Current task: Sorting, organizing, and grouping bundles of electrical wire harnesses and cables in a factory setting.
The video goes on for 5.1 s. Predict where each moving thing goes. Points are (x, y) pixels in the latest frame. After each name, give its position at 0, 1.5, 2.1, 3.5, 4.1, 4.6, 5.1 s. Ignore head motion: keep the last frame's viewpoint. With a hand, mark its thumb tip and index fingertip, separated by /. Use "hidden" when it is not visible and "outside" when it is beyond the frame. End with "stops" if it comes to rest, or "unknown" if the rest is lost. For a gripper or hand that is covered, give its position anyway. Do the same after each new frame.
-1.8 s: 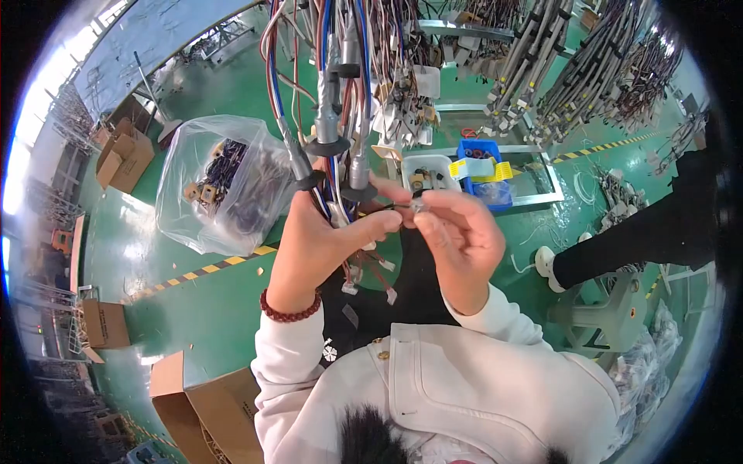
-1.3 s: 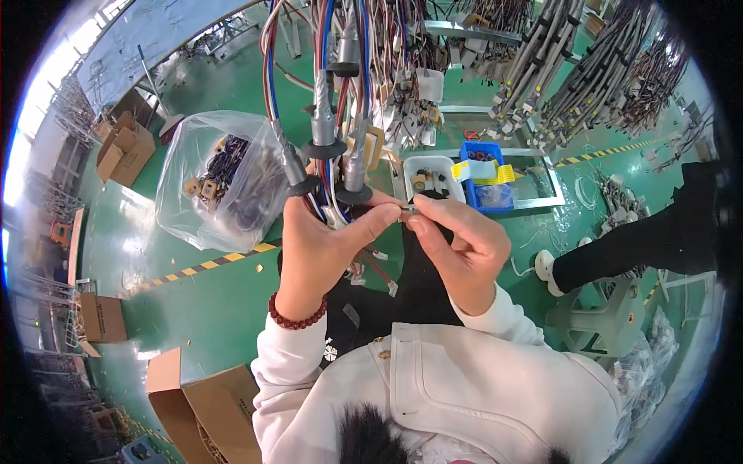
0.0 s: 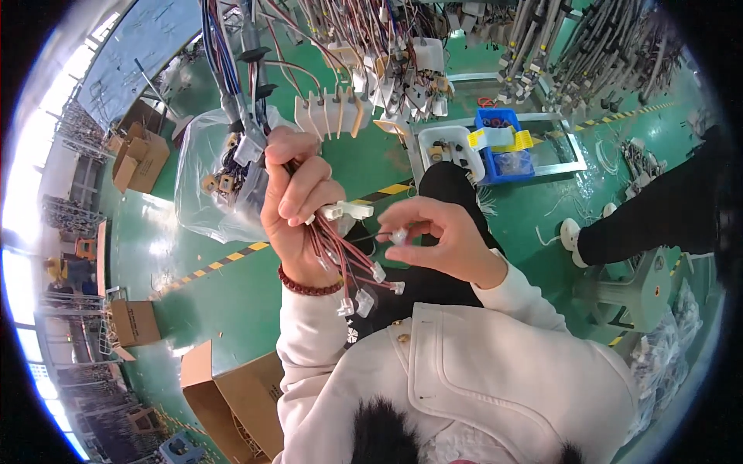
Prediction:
bundle of multicolored wire harnesses with white connectors: (258, 122) (293, 115) (277, 123) (253, 124) (262, 126) (282, 117) (288, 124)
left hand: (264, 160)/(268, 149) (371, 178)/(362, 170) (321, 151)/(336, 142) (263, 136)/(299, 119) (276, 141)/(312, 126) (351, 197)/(337, 159) (383, 185)/(370, 164)
right hand: (397, 252)/(387, 223) (410, 188)/(407, 164) (431, 154)/(419, 135) (423, 216)/(410, 192) (431, 208)/(411, 178) (429, 195)/(421, 167) (419, 183)/(420, 152)

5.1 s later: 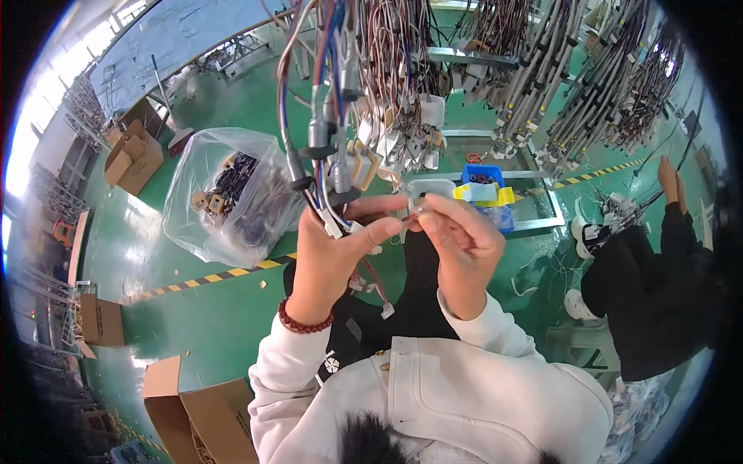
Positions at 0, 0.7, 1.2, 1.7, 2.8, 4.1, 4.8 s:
bundle of multicolored wire harnesses with white connectors: (323, 157) (335, 165) (308, 150) (308, 131) (336, 157) (332, 144) (325, 144)
left hand: (397, 221)/(386, 203) (390, 226)/(387, 222) (325, 183)/(354, 185) (314, 182)/(341, 194) (396, 226)/(371, 208) (346, 186)/(363, 180) (337, 188)/(352, 180)
right hand: (426, 222)/(430, 197) (419, 232)/(413, 214) (406, 253)/(404, 232) (385, 266)/(386, 237) (429, 234)/(433, 212) (402, 285)/(406, 257) (423, 262)/(421, 234)

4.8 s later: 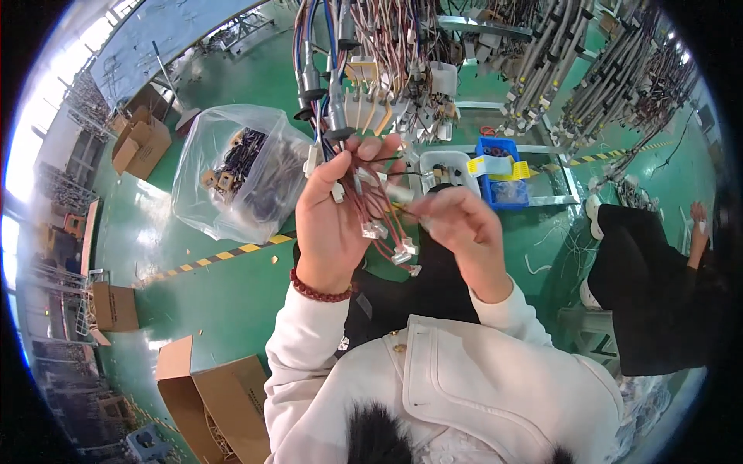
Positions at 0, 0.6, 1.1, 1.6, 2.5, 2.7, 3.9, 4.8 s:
bundle of multicolored wire harnesses with white connectors: (327, 110) (331, 114) (354, 116) (355, 113) (347, 117) (343, 114) (375, 99) (435, 50)
left hand: (341, 157)/(357, 147) (341, 161)/(366, 151) (379, 165)/(390, 159) (385, 166)/(390, 157) (388, 169)/(389, 157) (379, 162)/(385, 149) (324, 139)/(409, 133) (443, 196)/(414, 158)
right hand: (435, 236)/(434, 206) (403, 232)/(407, 215) (436, 213)/(426, 194) (440, 225)/(431, 205) (430, 214)/(426, 191) (455, 215)/(446, 184) (498, 221)/(507, 204) (423, 3)/outside

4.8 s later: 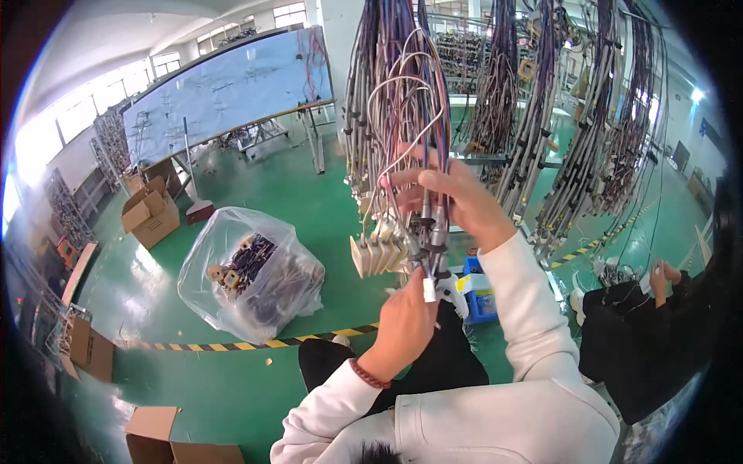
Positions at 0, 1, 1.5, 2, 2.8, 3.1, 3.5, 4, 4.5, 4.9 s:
bundle of multicolored wire harnesses with white connectors: (432, 197) (472, 182) (472, 170) (464, 160) (469, 149) (441, 161) (462, 153) (471, 148) (423, 180) (454, 162)
left hand: (435, 298)/(415, 271) (468, 217)/(471, 197) (425, 186)/(411, 148) (426, 188)/(399, 152) (414, 207)/(414, 179) (408, 193)/(415, 168) (396, 193)/(420, 192) (373, 202)/(381, 206) (402, 204)/(406, 192) (407, 222)/(417, 218)
right hand: (429, 174)/(405, 153) (448, 170)/(447, 163) (441, 163)/(445, 165) (446, 152)/(442, 138) (459, 132)/(452, 130) (422, 156)/(426, 142) (447, 133)/(445, 130) (466, 127)/(462, 125) (409, 208)/(404, 200) (436, 166)/(435, 165)

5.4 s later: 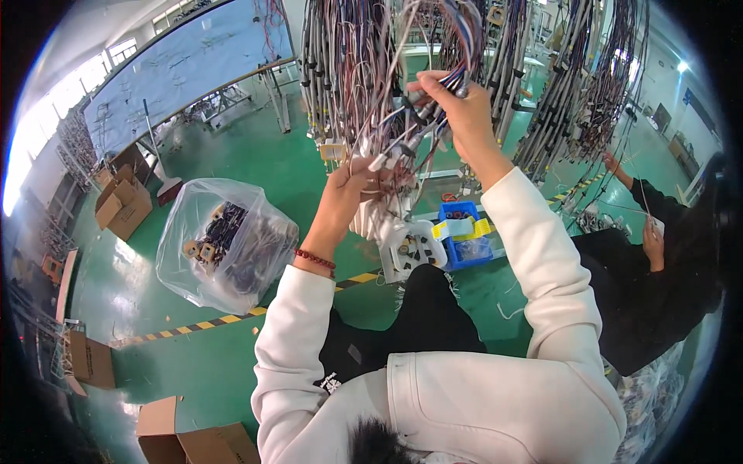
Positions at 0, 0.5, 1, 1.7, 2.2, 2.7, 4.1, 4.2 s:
bundle of multicolored wire harnesses with white connectors: (447, 90) (433, 103) (452, 102) (486, 68) (430, 30) outside hidden hidden
left hand: (364, 179)/(378, 162) (366, 185)/(379, 184) (336, 184)/(348, 171) (380, 152)/(342, 109) (405, 23)/(407, 21) outside unknown
right hand: (426, 80)/(421, 79) (416, 85)/(405, 85) (433, 71)/(419, 80) (488, 101)/(482, 106) (449, 92)/(445, 81) (331, 66)/(329, 53) unknown

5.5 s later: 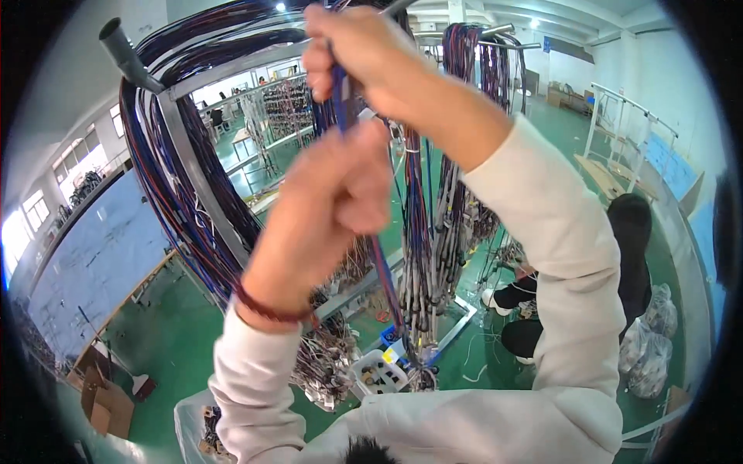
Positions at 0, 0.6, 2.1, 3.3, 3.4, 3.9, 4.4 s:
bundle of multicolored wire harnesses with white connectors: (344, 104) (367, 125) (387, 147) (380, 163) (382, 160) (342, 151) (343, 128)
white tie wire: (411, 151) (411, 151) (420, 190) (403, 197) (397, 184) hidden hidden
left hand: (368, 143)/(376, 163) (358, 146)/(375, 183) (412, 187)/(400, 193) (420, 211)/(403, 222) (418, 209)/(402, 220) (364, 167)/(367, 187) (353, 152)/(351, 188)
right hand: (308, 12)/(309, 38) (384, 196)/(404, 175) (428, 196)/(415, 209) (401, 173)/(406, 165) (395, 172)/(400, 164) (400, 329)/(397, 320) (429, 142)/(448, 106)

